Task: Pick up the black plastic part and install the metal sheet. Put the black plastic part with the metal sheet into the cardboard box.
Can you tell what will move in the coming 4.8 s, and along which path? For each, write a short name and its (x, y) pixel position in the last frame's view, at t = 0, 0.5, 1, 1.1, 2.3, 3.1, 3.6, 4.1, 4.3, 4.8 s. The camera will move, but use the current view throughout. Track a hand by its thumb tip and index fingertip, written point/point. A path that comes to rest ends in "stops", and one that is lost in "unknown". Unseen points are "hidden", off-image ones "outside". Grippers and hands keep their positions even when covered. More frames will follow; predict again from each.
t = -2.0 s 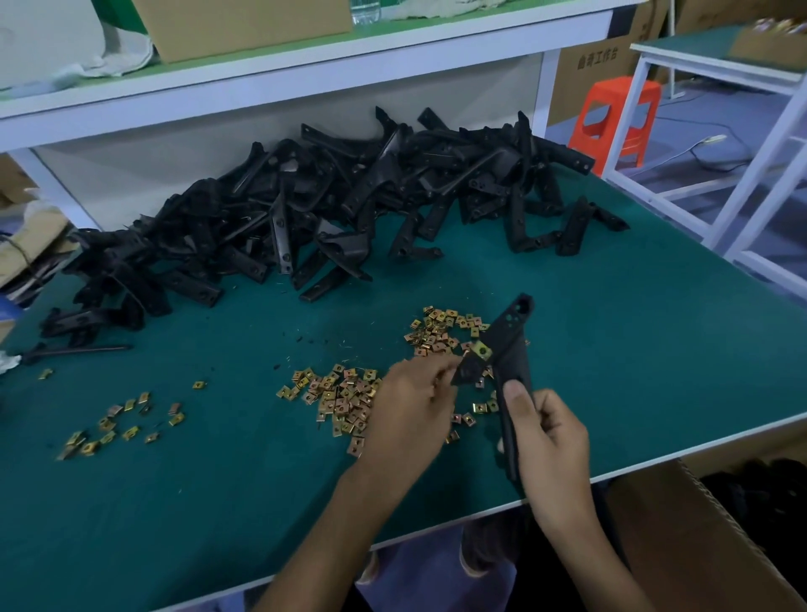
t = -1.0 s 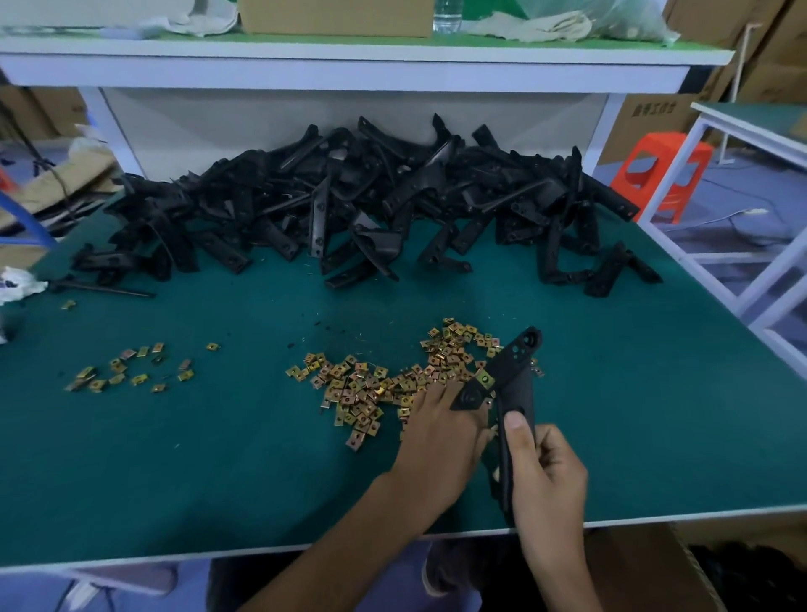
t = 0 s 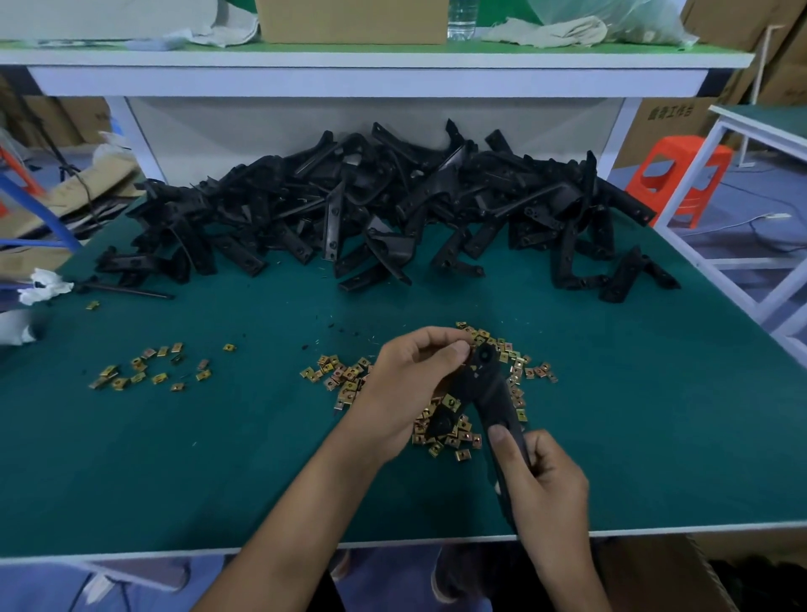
black angled plastic part: (493, 401) (491, 401) (489, 402) (488, 403) (477, 406) hidden hidden hidden hidden hidden
black angled plastic part: (385, 259) (385, 259) (385, 259) (385, 259) (385, 259) (385, 259) (385, 259) (389, 234) (362, 235) (547, 370)
black angled plastic part: (364, 276) (364, 276) (364, 276) (364, 276) (364, 276) (364, 276) (364, 276) (364, 276) (409, 284) (423, 308)
small brass metal clip: (464, 351) (459, 351) (454, 353) (457, 356) (457, 375) hidden hidden hidden hidden hidden
left hand: (464, 346)/(473, 340) (457, 354)/(468, 340) (444, 351)/(465, 341) (449, 354)/(468, 342) (455, 369)/(460, 354) (520, 444)/(539, 439) (418, 332)/(422, 329) (390, 274)/(394, 279) (378, 293)/(382, 307) (493, 449)/(497, 434)
right hand: (502, 433)/(522, 477) (498, 434)/(524, 480) (491, 439)/(523, 483) (491, 438)/(526, 483) (484, 434)/(518, 478) outside (507, 407)/(504, 399) (507, 410)/(505, 411) (504, 407)/(500, 409) (478, 419)/(487, 390)

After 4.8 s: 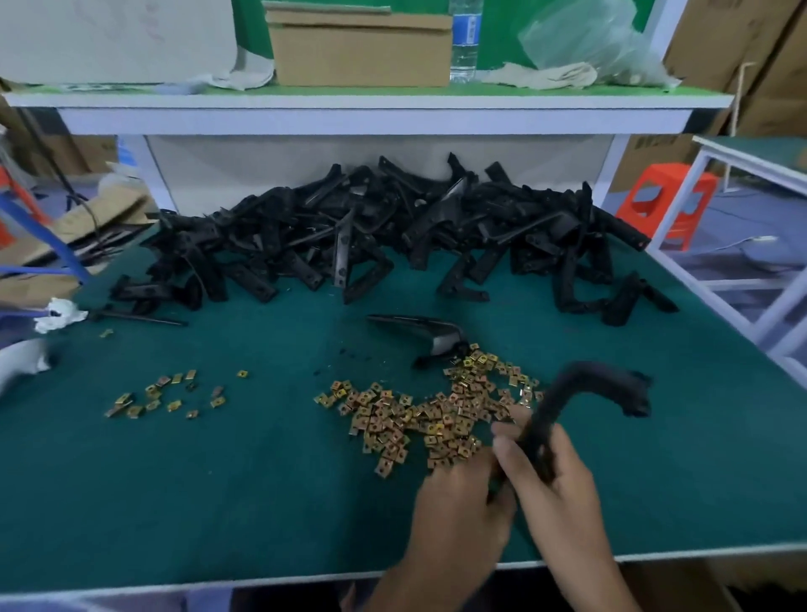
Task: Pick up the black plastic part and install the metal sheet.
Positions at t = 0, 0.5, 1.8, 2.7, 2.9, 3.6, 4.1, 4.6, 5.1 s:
black angled plastic part: (561, 394) (497, 431) (484, 444) (464, 454) (459, 458) (462, 466) (464, 468) (475, 461) (475, 454)
small brass metal clip: hidden hidden hidden (413, 415) (409, 420) (421, 439) (423, 443) (432, 448) (438, 434)
left hand: (510, 473)/(512, 458) (415, 443)/(419, 440) (420, 402)/(425, 397) (407, 419)/(412, 411) (401, 417)/(412, 427) (416, 444)/(421, 436) (418, 447)/(419, 439) (448, 457)/(439, 441) (427, 370)/(421, 371)
right hand: (496, 444)/(503, 415) (538, 479)/(527, 430) (486, 471)/(512, 445) (467, 476)/(499, 459) (462, 484)/(496, 458) (463, 488)/(496, 457) (465, 487)/(496, 457) (470, 480)/(503, 456) (473, 472)/(506, 457)

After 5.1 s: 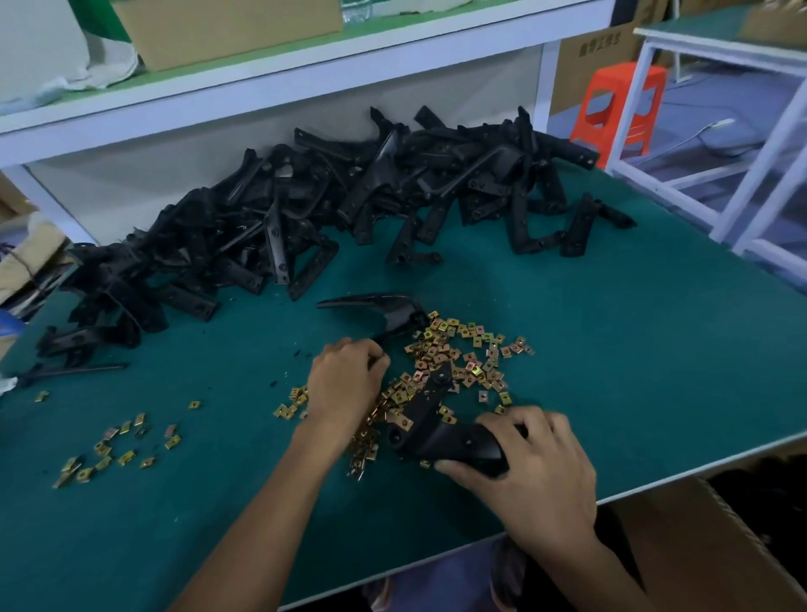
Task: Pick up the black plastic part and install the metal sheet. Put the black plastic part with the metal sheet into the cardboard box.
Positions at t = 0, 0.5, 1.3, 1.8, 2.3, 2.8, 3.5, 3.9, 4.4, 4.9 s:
black angled plastic part: (441, 435) (436, 444) (439, 446) (448, 446) (437, 448) (438, 449) (668, 582) hidden hidden hidden
black angled plastic part: (391, 309) (391, 309) (391, 309) (391, 309) (391, 309) (391, 309) (391, 309) (391, 309) (391, 307) (472, 336)
small brass metal clip: (403, 421) (397, 433) (395, 451) (397, 437) hidden hidden (621, 537) hidden hidden hidden
small brass metal clip: hidden (396, 384) (409, 401) (418, 405) (412, 412) (416, 416) (672, 522) hidden hidden hidden
left hand: (386, 353)/(381, 355) (388, 386)/(402, 374) (403, 400)/(410, 400) (438, 432)/(421, 397) (404, 407)/(414, 414) (408, 409)/(421, 425) (617, 500)/(631, 494) (417, 363)/(421, 359) (386, 332)/(374, 320) (418, 360)/(431, 364)
right hand: (443, 454)/(480, 426) (438, 464)/(475, 429) (438, 468)/(471, 432) (438, 466)/(476, 431) (438, 469)/(472, 430) (440, 468)/(472, 431) (653, 601)/(693, 576) outside (504, 413)/(508, 401) (487, 411)/(549, 347)

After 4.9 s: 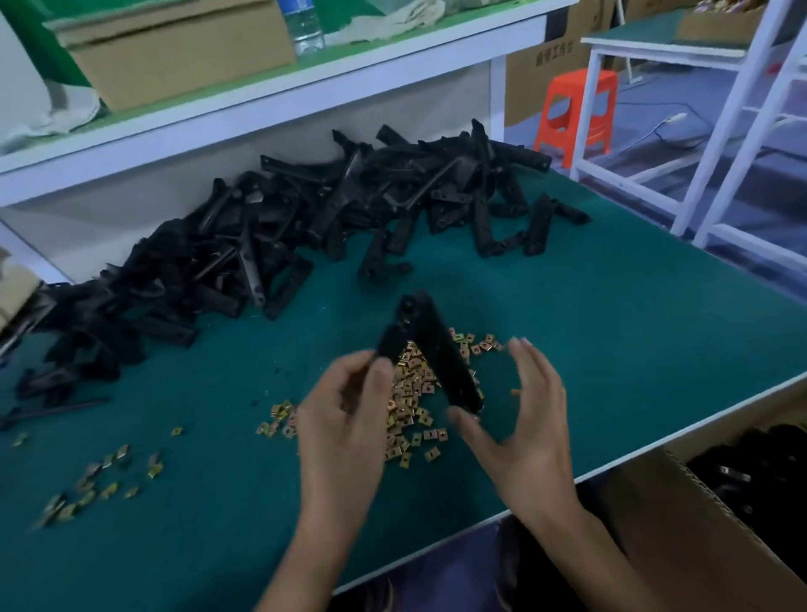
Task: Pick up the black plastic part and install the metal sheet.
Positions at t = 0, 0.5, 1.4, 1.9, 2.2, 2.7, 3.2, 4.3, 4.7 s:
black angled plastic part: (429, 334) (472, 353) (406, 395) (408, 391) (408, 393) (408, 394) (403, 409) (431, 379) (407, 395)
small brass metal clip: hidden hidden (351, 425) (354, 419) (366, 434) (362, 430) (386, 438) (404, 399) (385, 426)
left hand: (381, 362)/(394, 365) (406, 405)/(412, 409) (346, 427)/(356, 414) (349, 427)/(355, 401) (359, 438)/(358, 432) (361, 433)/(357, 406) (382, 435)/(369, 389) (363, 412)/(377, 414) (350, 401)/(358, 393)
right hand: (454, 406)/(508, 340) (468, 396)/(502, 348) (438, 433)/(443, 383) (439, 434)/(446, 384) (439, 434)/(444, 384) (438, 434)/(443, 384) (438, 436)/(439, 389) (445, 416)/(459, 372) (438, 429)/(442, 381)

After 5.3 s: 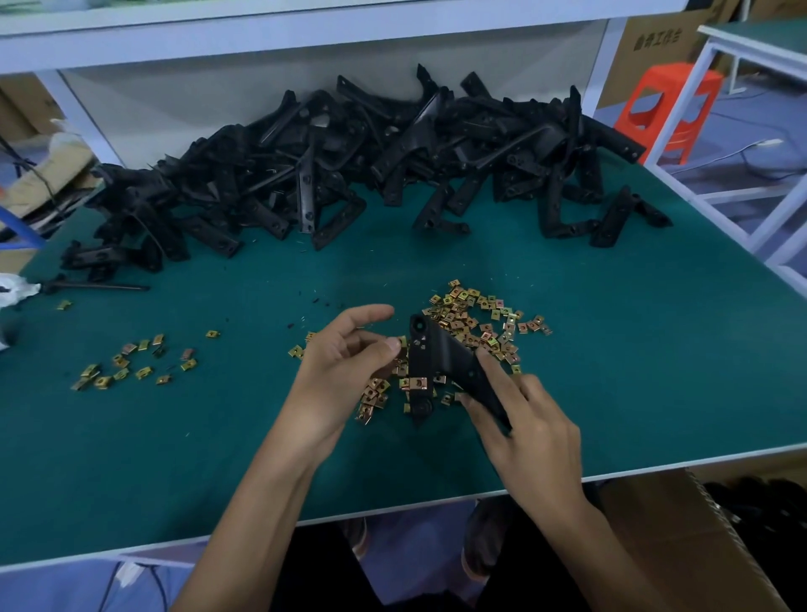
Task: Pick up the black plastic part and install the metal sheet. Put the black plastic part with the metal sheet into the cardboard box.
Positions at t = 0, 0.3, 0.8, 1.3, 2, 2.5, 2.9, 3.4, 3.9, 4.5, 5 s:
black angled plastic part: (448, 357) (444, 360) (463, 354) outside hidden hidden hidden hidden hidden hidden hidden
black angled plastic part: (431, 215) (431, 215) (431, 215) (431, 215) (431, 215) (425, 223) (413, 269) (479, 367) (503, 363) (496, 357) (493, 358)
small brass metal clip: (417, 384) (418, 388) (426, 377) outside hidden hidden hidden hidden hidden hidden hidden
small brass metal clip: (401, 342) (407, 346) (435, 337) outside hidden hidden hidden hidden hidden hidden hidden
left hand: (395, 343)/(396, 311) (400, 348)/(400, 311) (431, 335)/(438, 312) (462, 386)/(494, 380) (424, 306)/(433, 300) (420, 218)/(418, 229) (398, 228)/(383, 264) (491, 316)/(475, 352) (457, 274)/(457, 280) (439, 280)/(444, 276) (415, 294)/(425, 289)
right hand: (470, 400)/(484, 351) (468, 402)/(481, 353) (478, 394)/(498, 348) (800, 606)/outside (504, 395)/(510, 367) (525, 387)/(514, 380) (497, 388)/(570, 337) (480, 405)/(504, 362) (495, 393)/(520, 360) (494, 397)/(520, 357) (489, 396)/(516, 361)

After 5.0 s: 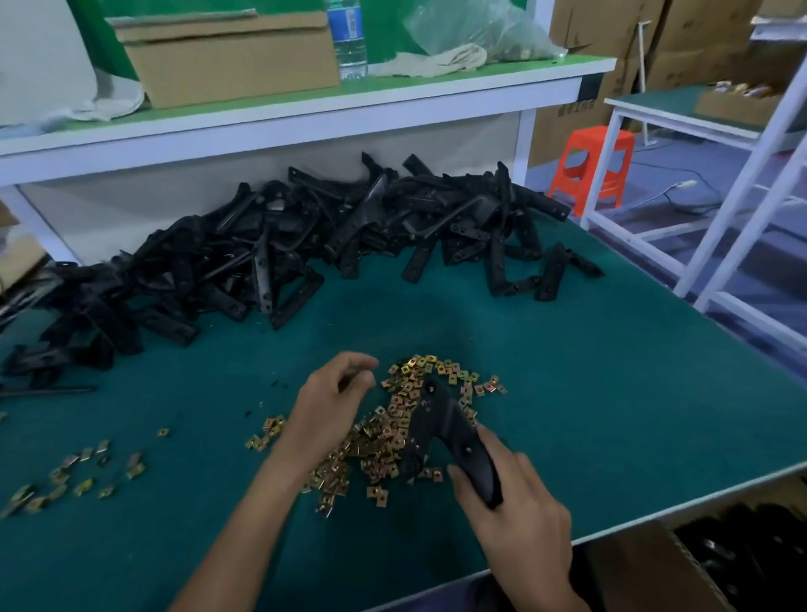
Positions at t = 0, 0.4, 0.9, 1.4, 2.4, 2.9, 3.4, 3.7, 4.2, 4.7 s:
black angled plastic part: (453, 427) (442, 415) (434, 427) (432, 431) (440, 421) (436, 424) (427, 430) (422, 430) (431, 425) (472, 413)
small brass metal clip: (375, 374) (358, 434) (380, 440) (384, 450) (403, 439) (399, 442) (391, 453) (392, 456) (399, 449) (425, 399)
small brass metal clip: hidden hidden hidden hidden hidden (357, 406) (384, 410) (384, 413) (406, 413) (457, 371)
left hand: (369, 370)/(378, 364) (350, 440)/(358, 425) (371, 444)/(378, 430) (378, 448)/(384, 437) (383, 411)/(383, 409) (353, 407)/(359, 392) (381, 413)/(388, 399) (384, 411)/(385, 390) (406, 414)/(405, 389) (430, 421)/(430, 391)
right hand: (449, 470)/(473, 429) (441, 468)/(462, 424) (436, 476)/(455, 431) (435, 477)/(452, 431) (441, 468)/(458, 421) (439, 471)/(457, 423) (435, 477)/(452, 431) (434, 477)/(452, 432) (437, 474)/(455, 426) (484, 479)/(479, 453)

